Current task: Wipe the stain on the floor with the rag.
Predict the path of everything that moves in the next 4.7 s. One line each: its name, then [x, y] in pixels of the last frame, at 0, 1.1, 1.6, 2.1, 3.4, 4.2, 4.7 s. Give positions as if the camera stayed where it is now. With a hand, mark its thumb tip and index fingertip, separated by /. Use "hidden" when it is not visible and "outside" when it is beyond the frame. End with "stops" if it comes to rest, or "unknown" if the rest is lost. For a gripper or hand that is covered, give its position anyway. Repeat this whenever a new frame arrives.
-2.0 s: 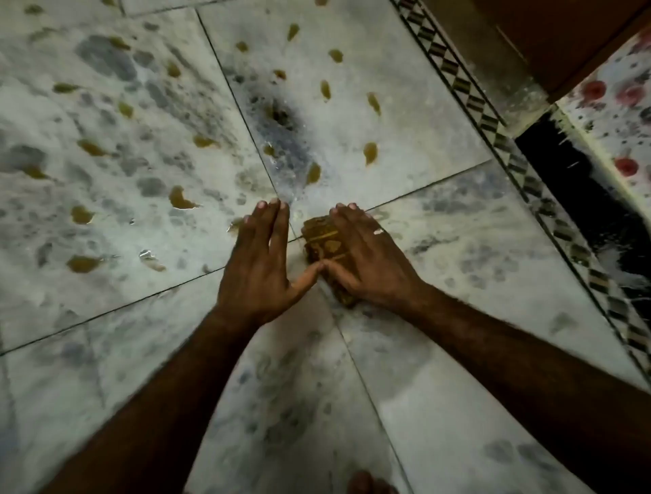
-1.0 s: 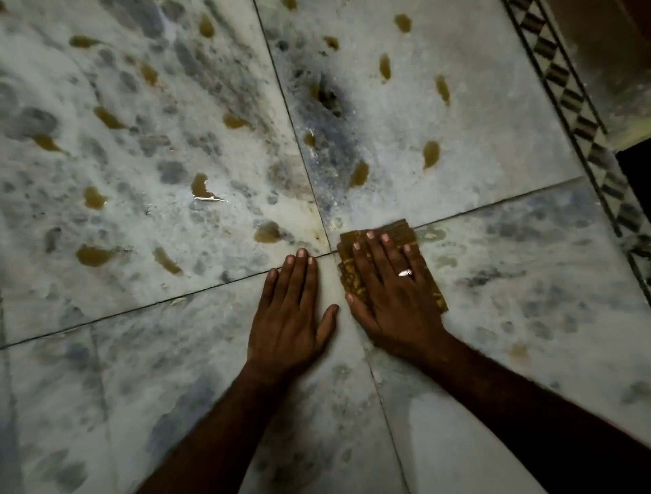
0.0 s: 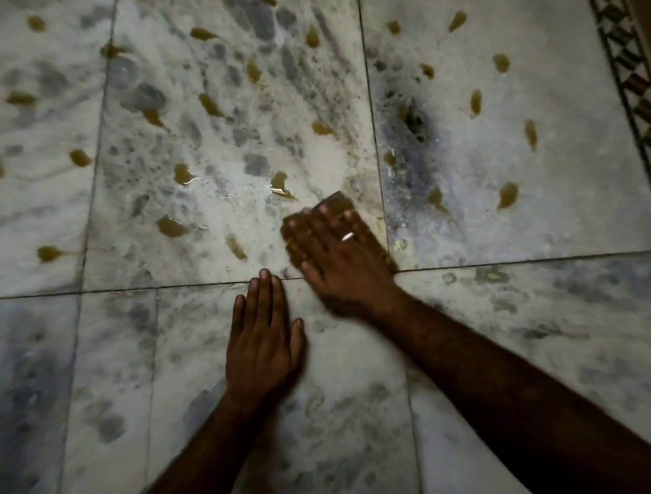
mustard-brown patterned rag: [339, 247] [347, 266] [187, 244] [253, 260] [91, 283] [19, 285] [16, 199]
left hand: [291, 317]/[268, 279] [219, 307]/[188, 274] [150, 294]/[120, 267] [151, 292]/[118, 264] [33, 309]/outside outside outside
right hand: [308, 259]/[302, 220] [323, 271]/[323, 228] [164, 271]/[146, 239] [232, 279]/[224, 235] [81, 317]/[48, 286] [7, 327]/outside outside

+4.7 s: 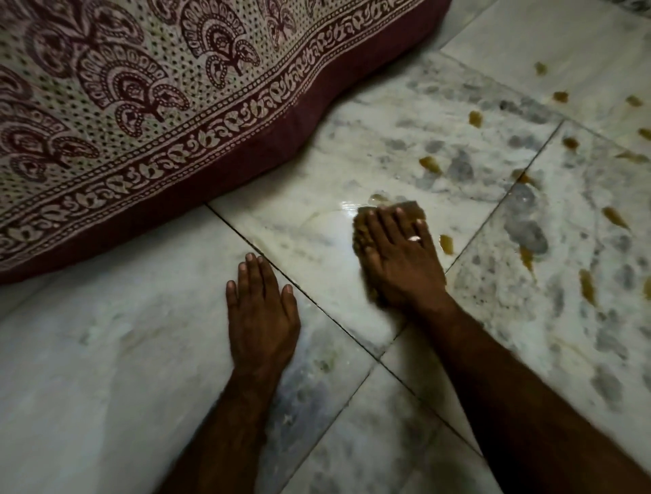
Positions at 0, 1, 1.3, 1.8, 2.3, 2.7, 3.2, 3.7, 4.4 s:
mustard-brown patterned rag: [395, 252] [464, 267] [388, 243] [453, 211] [388, 191] [380, 252] [415, 191] [424, 202] [452, 261]
left hand: [283, 286]/[256, 263] [355, 252]/[331, 226] [343, 256]/[324, 229] [352, 249]/[328, 224] [351, 249]/[330, 223] [301, 256]/[275, 243] [333, 251]/[305, 234] [387, 228]/[369, 205] [392, 228]/[374, 202]
right hand: [372, 249]/[373, 217] [439, 263]/[444, 227] [358, 248]/[350, 217] [430, 203]/[436, 172] [367, 191]/[358, 167] [351, 265]/[341, 228] [394, 186]/[390, 164] [398, 199]/[390, 171] [420, 258]/[429, 223]

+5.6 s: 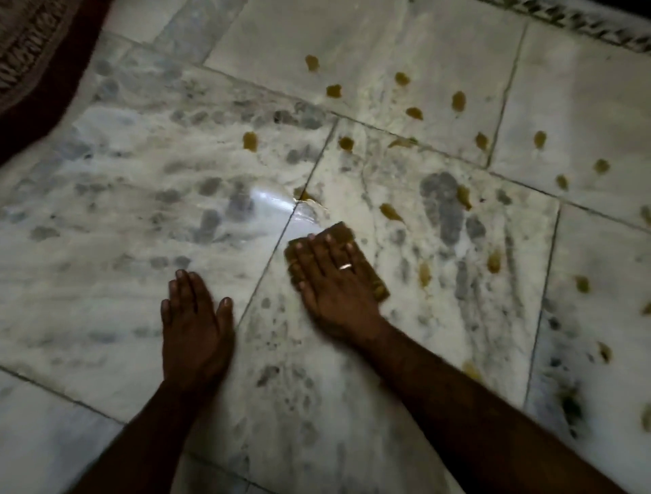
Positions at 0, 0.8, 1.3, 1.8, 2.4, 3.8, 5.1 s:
mustard-brown patterned rag: [336, 273] [425, 307] [398, 375] [520, 490] [531, 493] [556, 467] outside
left hand: [225, 302]/[192, 276] [307, 326]/[291, 288] [309, 328]/[296, 289] [350, 373]/[343, 327] [358, 378]/[348, 329] [475, 440]/[478, 393] [545, 425]/[548, 375]
right hand: [308, 278]/[307, 246] [399, 303]/[408, 270] [368, 382]/[369, 340] [491, 472]/[513, 435] [505, 470]/[529, 434] [530, 439]/[549, 409] outside

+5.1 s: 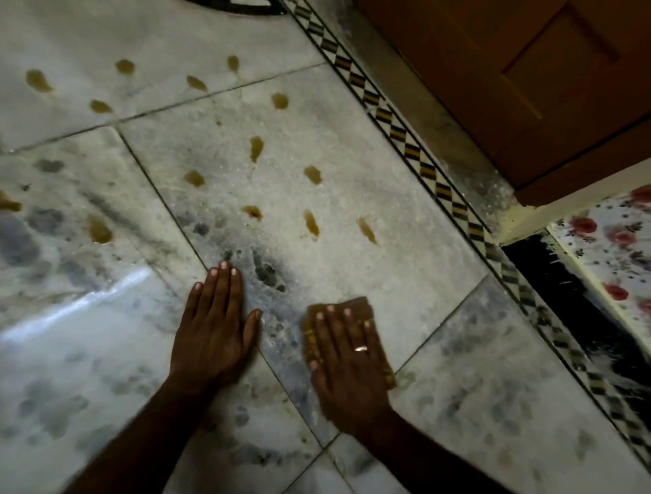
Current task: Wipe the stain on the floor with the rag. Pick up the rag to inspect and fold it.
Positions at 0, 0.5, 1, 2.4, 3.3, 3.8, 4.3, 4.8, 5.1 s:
mustard-brown patterned rag: [348, 350] [346, 223] [400, 312] [309, 319] [280, 291] [291, 299] [288, 292] [323, 279] [320, 290]
left hand: [254, 309]/[229, 271] [253, 311]/[230, 273] [255, 314]/[232, 276] [277, 291]/[312, 280] [243, 267]/[300, 245] [308, 277]/[313, 230] [240, 256]/[304, 213] [276, 287]/[283, 234] [270, 284]/[266, 249]
right hand: [316, 360]/[323, 316] [325, 216]/[326, 194] [383, 301]/[398, 278] [360, 279]/[338, 252] [363, 259]/[312, 239] [364, 252]/[291, 253] [304, 374]/[301, 230] [409, 311]/[354, 207] [399, 346]/[327, 241]

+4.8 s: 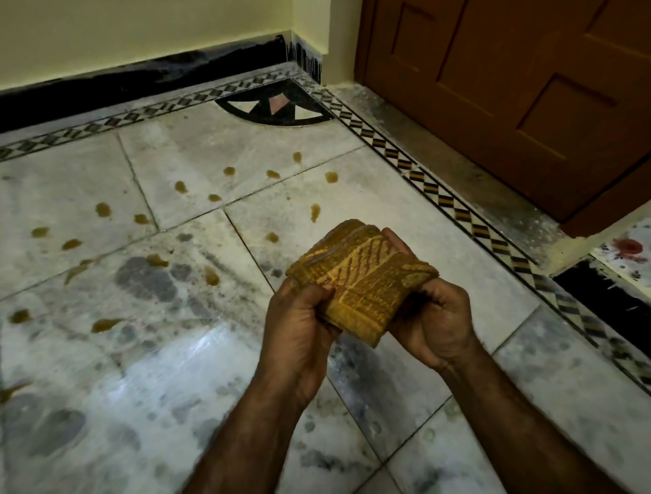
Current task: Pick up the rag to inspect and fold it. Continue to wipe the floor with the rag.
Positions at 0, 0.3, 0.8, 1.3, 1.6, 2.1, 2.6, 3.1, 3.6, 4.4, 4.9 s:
mustard-brown patterned rag: [360, 281] [360, 291] [344, 302] [345, 330] [341, 315] [319, 308] [326, 260] [321, 276] [372, 261] [342, 238] [252, 257]
left hand: [330, 290]/[334, 257] [327, 294]/[324, 271] [327, 291]/[310, 264] [327, 306]/[324, 282] [301, 316]/[285, 292] [272, 309]/[262, 288] [283, 300]/[267, 277] [284, 288]/[271, 267] [286, 287]/[268, 265] [276, 288]/[257, 269] [222, 317]/[200, 303]
right hand: [408, 284]/[379, 235] [403, 305]/[362, 259] [389, 311]/[354, 261] [334, 329]/[322, 309] [340, 306]/[331, 294] [293, 318]/[292, 292] [306, 263]/[301, 243] [300, 280]/[294, 255] [354, 258]/[357, 241] [326, 235]/[327, 219] [229, 262]/[218, 245]

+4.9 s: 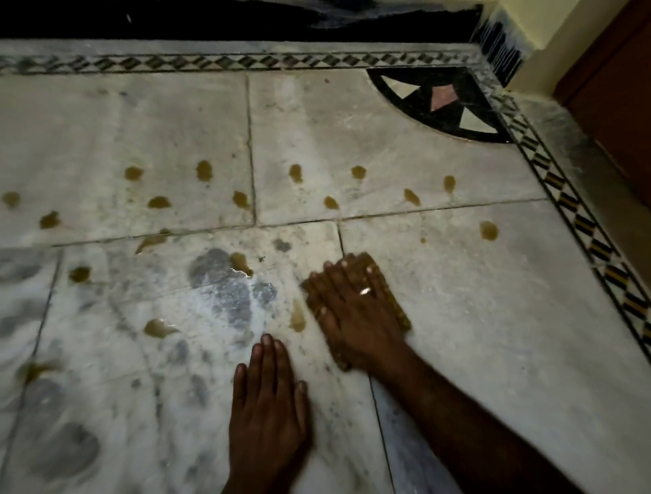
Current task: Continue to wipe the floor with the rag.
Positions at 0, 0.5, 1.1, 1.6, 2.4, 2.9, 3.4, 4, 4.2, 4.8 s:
mustard-brown patterned rag: [355, 309] [321, 400] [334, 363] [210, 296] [135, 318] [80, 420] [109, 334] [2, 343] [55, 357] outside
left hand: [294, 384]/[272, 346] [249, 405]/[228, 368] [217, 415]/[194, 377] [160, 431]/[133, 393] [54, 453]/[18, 427] [3, 473]/outside outside outside outside outside
right hand: [324, 305]/[318, 274] [288, 419]/[274, 374] [305, 363]/[303, 321] [173, 305]/[167, 272] [89, 330]/[92, 298] [30, 468]/[24, 426] [64, 345]/[73, 309] outside [3, 369]/[18, 326] outside

